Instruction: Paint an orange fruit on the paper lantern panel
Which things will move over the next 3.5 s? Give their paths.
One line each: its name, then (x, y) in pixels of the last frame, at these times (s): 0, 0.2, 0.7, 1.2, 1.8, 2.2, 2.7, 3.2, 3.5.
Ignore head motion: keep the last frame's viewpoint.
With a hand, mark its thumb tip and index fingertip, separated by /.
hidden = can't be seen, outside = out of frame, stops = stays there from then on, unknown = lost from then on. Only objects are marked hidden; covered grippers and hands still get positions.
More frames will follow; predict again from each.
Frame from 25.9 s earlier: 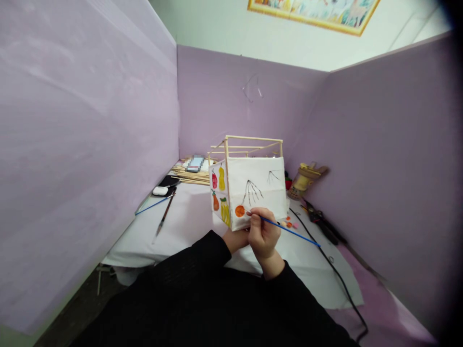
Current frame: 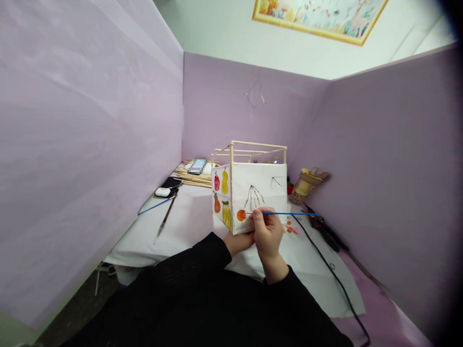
thin blue paintbrush: (280, 213) (279, 213) (285, 226) (284, 230) (353, 227) (317, 221) (311, 221) stops
right hand: (256, 211)/(255, 214) (257, 210)/(256, 213) (258, 217)/(255, 216) (257, 219)/(254, 217) (325, 216)/(326, 215) (307, 222)/(304, 221) (301, 221)/(298, 220) stops

